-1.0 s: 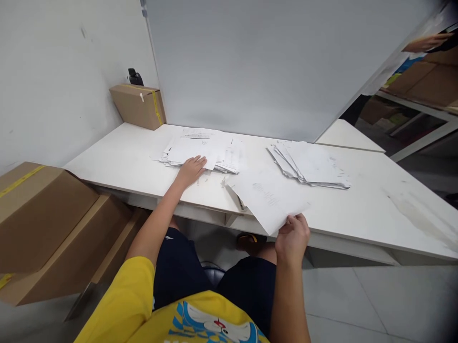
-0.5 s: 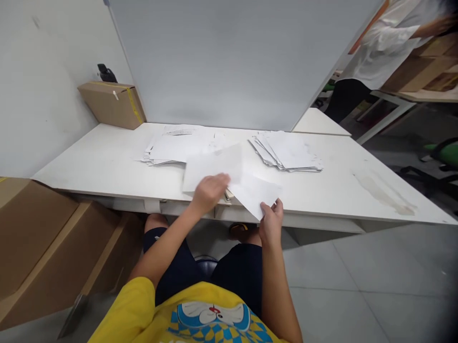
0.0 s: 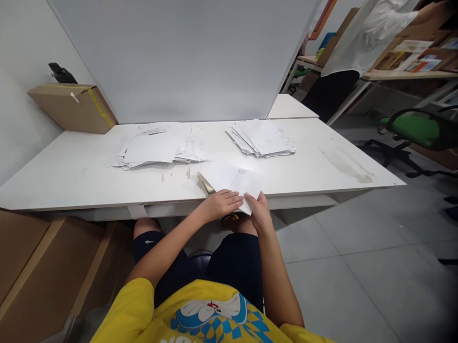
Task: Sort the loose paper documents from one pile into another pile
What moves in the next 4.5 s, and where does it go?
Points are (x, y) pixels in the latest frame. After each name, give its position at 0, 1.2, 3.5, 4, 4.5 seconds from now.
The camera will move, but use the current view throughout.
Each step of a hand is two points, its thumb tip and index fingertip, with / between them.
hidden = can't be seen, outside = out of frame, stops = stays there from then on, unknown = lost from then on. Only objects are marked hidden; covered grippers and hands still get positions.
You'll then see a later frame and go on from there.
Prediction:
white paper sheets with a round stamp: (236, 184) (241, 209) (261, 137) (258, 139) (264, 137)
faintly printed white paper sheets: hidden (151, 151) (151, 151) (149, 155) (169, 173)
left hand: (236, 207)/(242, 205) (210, 179)/(212, 172) (162, 180)/(161, 174) (158, 168)/(164, 159) (138, 180)/(142, 172)
right hand: (247, 192)/(248, 186) (268, 209)/(266, 204) (264, 154)/(271, 154) (264, 158)/(274, 154) unknown

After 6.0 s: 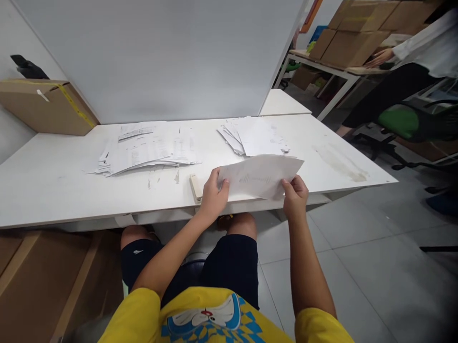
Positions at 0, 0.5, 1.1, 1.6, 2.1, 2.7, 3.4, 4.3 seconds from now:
faintly printed white paper sheets: (258, 177) (252, 204) (249, 173) (253, 169) (247, 185) (231, 221) (229, 217) (268, 153)
cream stapler: (196, 189) (196, 189) (196, 189) (196, 189) (196, 191) (195, 194) (195, 197) (185, 198)
left hand: (228, 179)/(228, 170) (218, 193)/(217, 190) (225, 158)/(217, 158) (228, 162)/(221, 158) (214, 180)/(214, 170) (206, 190)/(209, 179) (208, 193)/(212, 187) (204, 195)/(211, 189)
right hand: (283, 180)/(282, 179) (286, 200)/(284, 193) (292, 167)/(287, 163) (284, 166)/(287, 158) (274, 187)/(276, 185) (259, 216)/(261, 215) (258, 212)/(259, 207) (277, 165)/(277, 166)

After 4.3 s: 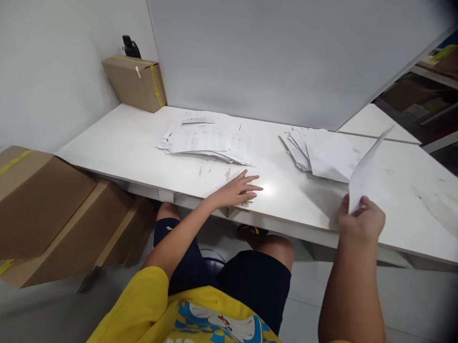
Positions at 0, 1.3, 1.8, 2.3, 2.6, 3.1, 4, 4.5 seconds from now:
faintly printed white paper sheets: (366, 173) hidden (333, 153) (341, 152) stops
paper sheets printed with a table: (202, 139) (202, 139) (202, 139) (202, 139) (209, 143) (216, 151) (276, 145) (280, 140)
left hand: (260, 196)/(263, 191) (258, 195)/(261, 191) (259, 197)/(264, 188) (200, 153)/(200, 139) (197, 156)/(202, 144) (205, 155)/(214, 152) (247, 150)/(265, 146) (245, 152)/(245, 123)

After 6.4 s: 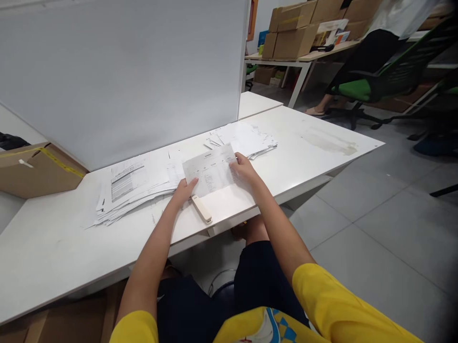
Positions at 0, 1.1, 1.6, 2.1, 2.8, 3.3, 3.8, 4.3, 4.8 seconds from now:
paper sheets printed with a table: (210, 171) (218, 169) (218, 166) (217, 163) (217, 164) (218, 166) stops
left hand: (199, 176)/(199, 177) (172, 241)/(173, 216) (171, 240)/(177, 220) (173, 238)/(179, 223) stops

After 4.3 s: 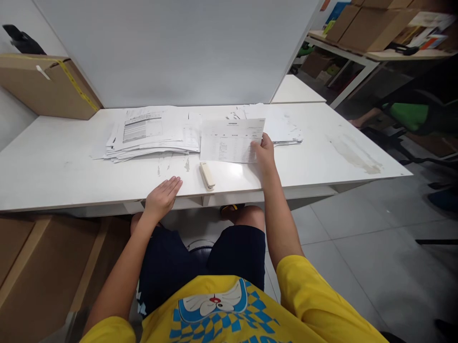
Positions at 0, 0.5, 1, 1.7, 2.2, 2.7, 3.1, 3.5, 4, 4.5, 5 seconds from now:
paper sheets printed with a table: (231, 141) (231, 141) (251, 162) (244, 202) (236, 194) (236, 191) (237, 191) (238, 191) (239, 192) (309, 106) (266, 126)
left hand: (172, 193)/(184, 180) (171, 193)/(184, 180) (184, 197)/(189, 180) (211, 162)/(216, 161) (210, 161)/(216, 159) (210, 161)/(216, 160) (210, 163)/(216, 165) (214, 165)/(217, 168) (212, 161)/(217, 162) (208, 165)/(212, 152) (183, 156)/(182, 139)
right hand: (250, 141)/(252, 135) (250, 141)/(253, 135) (274, 166)/(274, 160) (267, 196)/(263, 189) (259, 192)/(257, 185) (260, 191)/(258, 184) (259, 191)/(258, 184) (260, 191)/(258, 184) (264, 193)/(263, 185) (306, 132)/(329, 132) (262, 140)/(273, 130)

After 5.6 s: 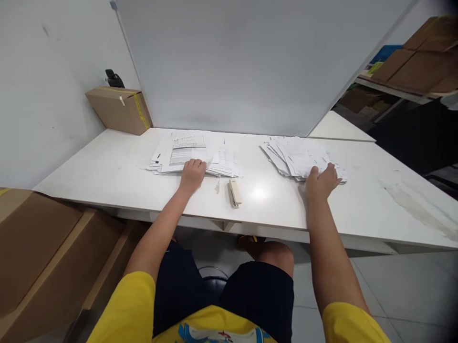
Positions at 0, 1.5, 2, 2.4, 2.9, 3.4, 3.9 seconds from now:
printed forms with a dark stripe: (189, 149) (195, 154) (195, 154) (197, 153) (195, 147) (208, 152) (228, 134)
left hand: (205, 167)/(205, 164) (201, 167)/(203, 156) (197, 167)/(202, 158) (200, 169)/(204, 156) (191, 166)/(199, 151) (203, 166)/(216, 160) (195, 155)/(186, 139)
right hand: (315, 168)/(327, 163) (218, 161)/(211, 162) unknown

